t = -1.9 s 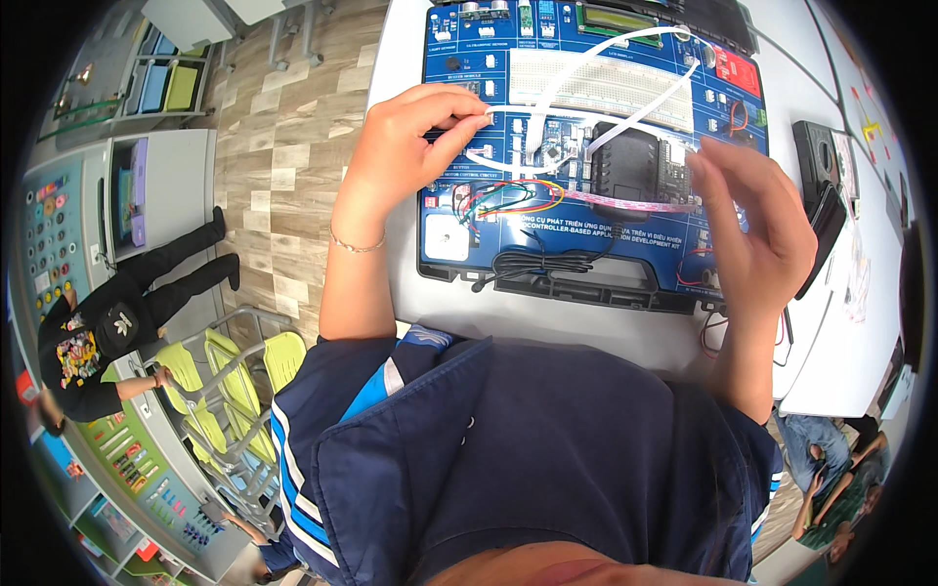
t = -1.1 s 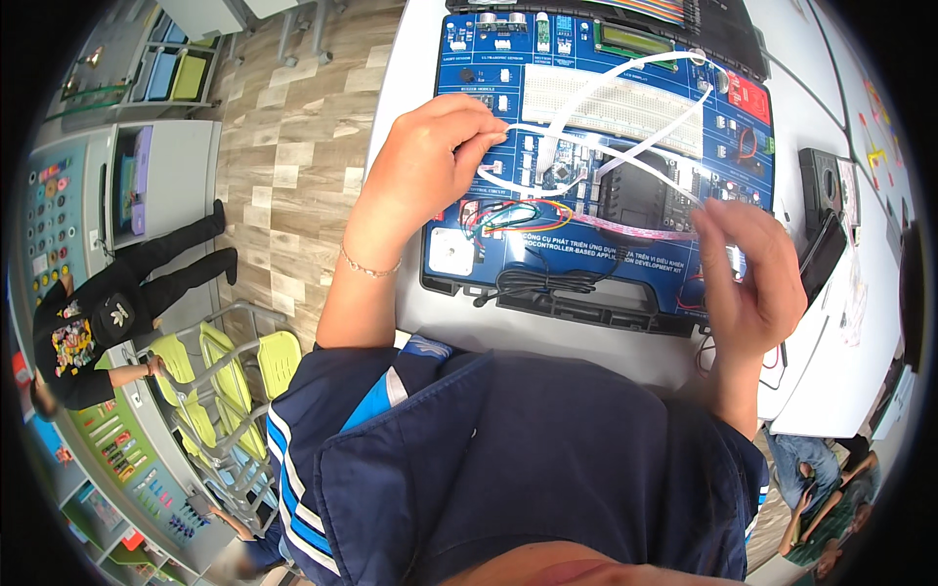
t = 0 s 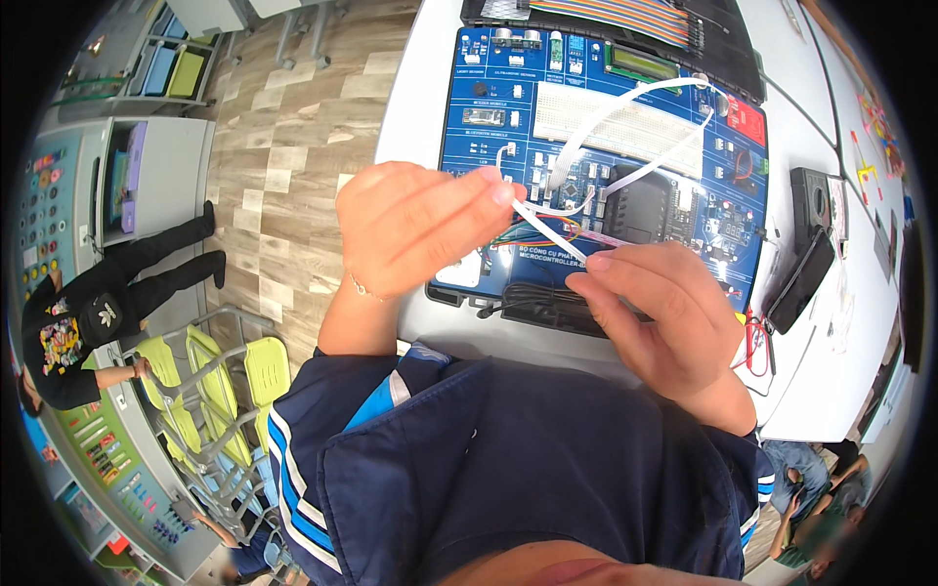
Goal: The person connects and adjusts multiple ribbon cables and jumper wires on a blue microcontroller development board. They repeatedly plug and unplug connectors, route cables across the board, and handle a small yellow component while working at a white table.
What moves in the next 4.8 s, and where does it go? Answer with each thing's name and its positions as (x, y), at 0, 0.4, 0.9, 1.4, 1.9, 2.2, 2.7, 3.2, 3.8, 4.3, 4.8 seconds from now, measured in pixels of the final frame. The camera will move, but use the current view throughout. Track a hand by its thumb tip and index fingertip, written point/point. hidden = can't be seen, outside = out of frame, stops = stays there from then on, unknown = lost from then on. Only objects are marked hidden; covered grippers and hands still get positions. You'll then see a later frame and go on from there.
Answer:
blue microcontroller development kit case: (601, 176) (601, 176) (601, 176) (601, 176) (589, 184) (590, 182) (587, 185) (586, 187) (584, 191) stops
narrow white ribbon cable: (520, 209) (533, 238) (531, 255) (549, 260) (560, 259) (567, 259) (564, 260) (561, 261) (537, 271) (522, 272) (520, 275)
left hand: (502, 194)/(504, 186) (526, 259)/(547, 254) (539, 260)/(549, 277) (387, 75)/(392, 65) (441, 89)/(435, 84) (441, 91)/(434, 85) (442, 90)/(436, 85) (441, 90)/(433, 84) (430, 89)/(421, 83) (423, 90)/(416, 84) (421, 90)/(414, 83)
right hand: (586, 292)/(595, 263) (611, 326)/(608, 301) (620, 349)/(620, 341) (628, 349)/(628, 342) (622, 354)/(621, 348) (625, 356)/(624, 356) (624, 362)/(623, 355) (621, 355)/(621, 351) stops

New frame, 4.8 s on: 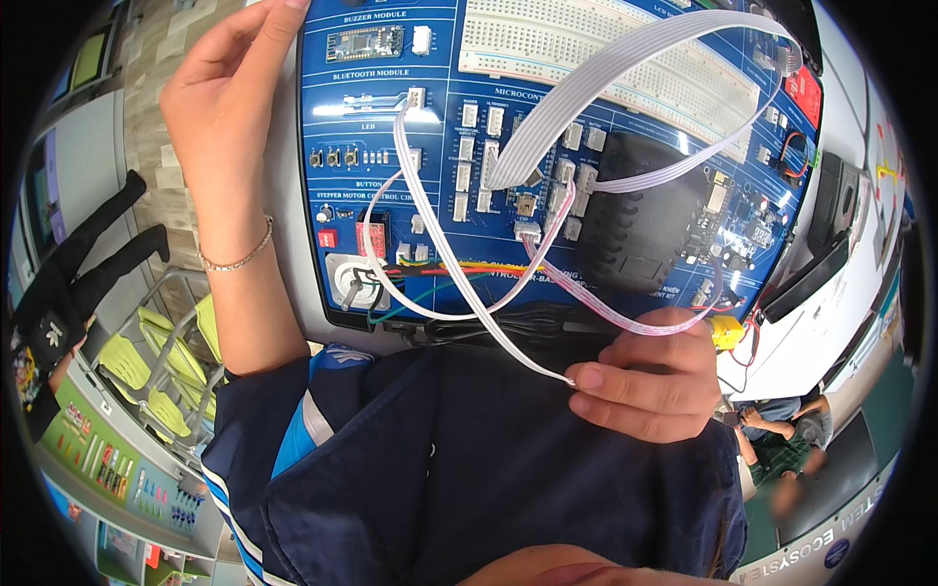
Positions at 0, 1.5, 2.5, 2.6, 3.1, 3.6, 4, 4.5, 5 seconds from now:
narrow white ribbon cable: (454, 270) (479, 259) (493, 250) (495, 249) (516, 250) (517, 253) (534, 246) stops
left hand: (281, 11)/(275, 2) (294, 8)/(284, 2) (297, 9)/outside (299, 10)/outside (307, 9)/(299, 1) (299, 6)/outside outside/(313, 3) stops

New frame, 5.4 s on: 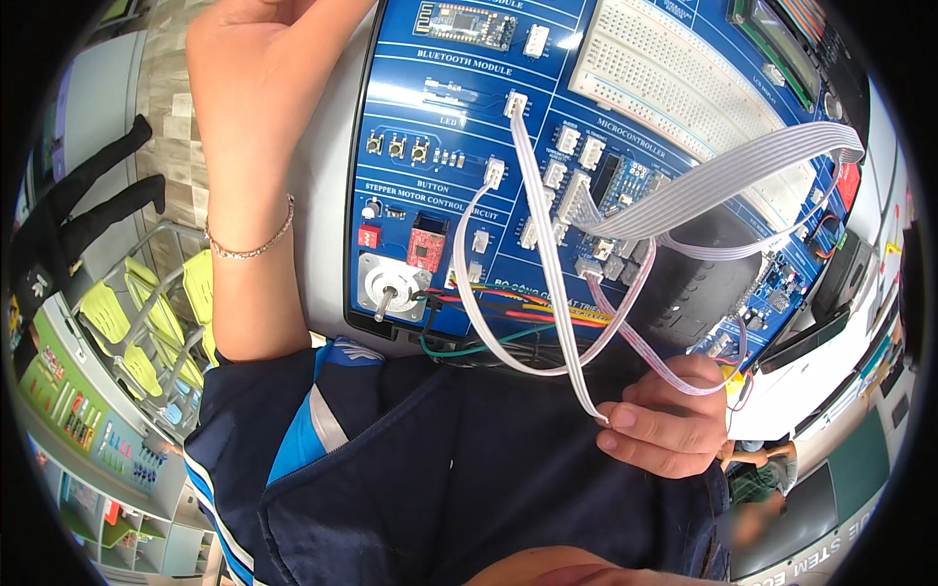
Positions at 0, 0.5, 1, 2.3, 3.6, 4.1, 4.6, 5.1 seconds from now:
blue microcontroller development kit case: (620, 171) (624, 161) (633, 146) stops
narrow white ribbon cable: (554, 274) (561, 272) (592, 235) (598, 248) (595, 264) (607, 282) stops
left hand: outside outside outside (438, 75)/(451, 52) (464, 163)/(486, 139) (462, 163)/(491, 136) (462, 150)/(480, 122) (457, 142)/(480, 123)
right hand: (615, 419)/(609, 435) (608, 389)/(622, 422) (614, 347)/(627, 366) (606, 372)/(642, 377) (618, 360)/(649, 382) (772, 342)/(822, 346) (806, 112)/(816, 127) (815, 115)/(821, 127)

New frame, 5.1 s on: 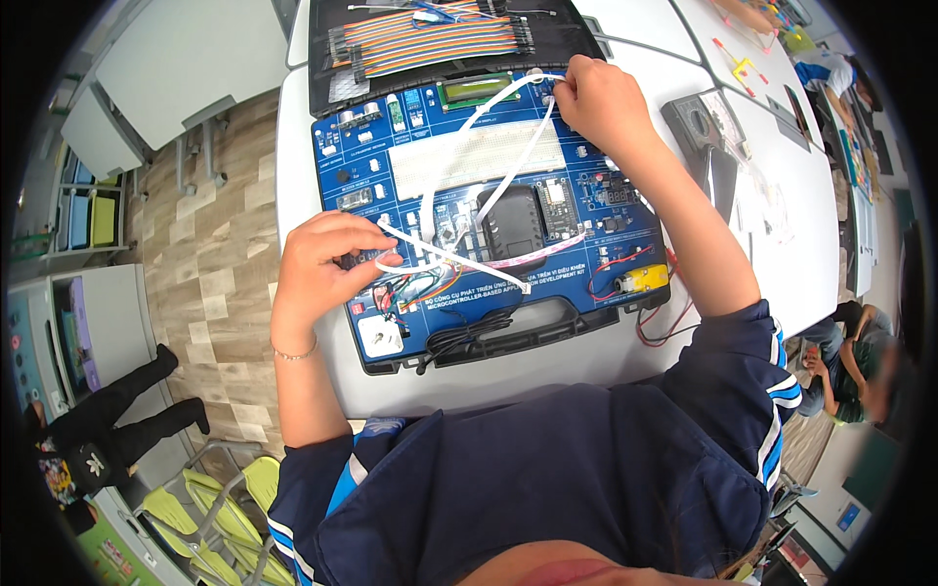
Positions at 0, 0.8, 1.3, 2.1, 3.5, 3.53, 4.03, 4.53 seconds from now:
narrow white ribbon cable: (519, 164) (519, 164) (519, 164) (516, 157) (523, 183) (522, 182) (494, 193) (474, 218)
left hand: (384, 259)/(387, 243) (388, 261)/(388, 247) (356, 172)/(356, 160) (428, 127)/(427, 119) (429, 123)/(427, 115) (428, 125)/(427, 117) (352, 240)/(343, 222) (363, 241)/(350, 220)
right hand: (562, 83)/(576, 84) (562, 85)/(576, 84) (575, 96)/(569, 81) (553, 103)/(542, 94) (560, 136)/(548, 126) (560, 150)/(545, 139) (492, 228)/(475, 202) (492, 215)/(498, 206)

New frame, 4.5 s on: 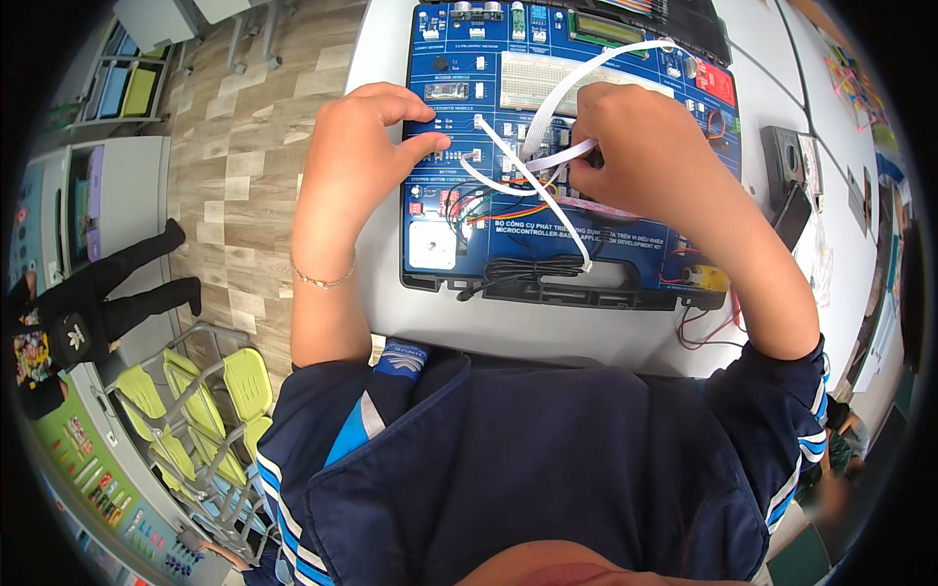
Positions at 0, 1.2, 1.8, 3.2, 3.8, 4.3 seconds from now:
narrow white ribbon cable: (575, 151) (575, 179) (632, 108) outside stops
left hand: (436, 140)/(428, 113) (435, 140)/(423, 130) (433, 140)/(420, 132) (423, 144)/(416, 131) stops
right hand: (588, 156)/(595, 150) (584, 167)/(593, 161) (608, 137)/(610, 122) (685, 75)/(680, 53) (680, 67)/(685, 65) (685, 75)/(687, 57)

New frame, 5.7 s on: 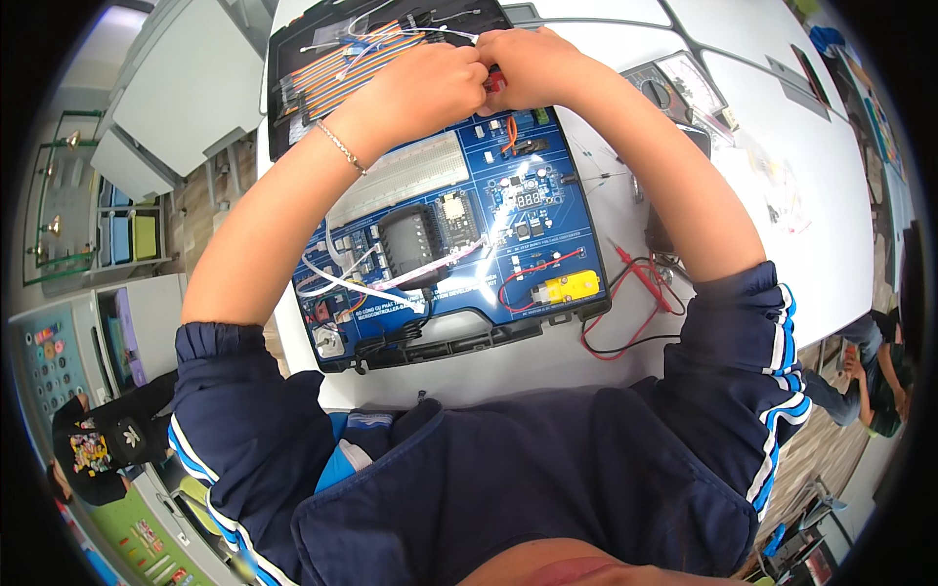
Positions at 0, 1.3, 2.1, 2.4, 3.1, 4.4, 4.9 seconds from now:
left hand: (458, 93)/(459, 88) (321, 299)/(326, 290) (317, 281)/(319, 260) (332, 280)/(326, 259) (329, 279)/(322, 260) (534, 337)/(500, 274) (535, 336)/(501, 273)
right hand: (487, 113)/(488, 77) (498, 259)/(472, 244) (441, 224)/(418, 210) (398, 239)/(393, 222) (508, 240)/(497, 227) (509, 238)/(496, 226) (516, 238)/(498, 225)

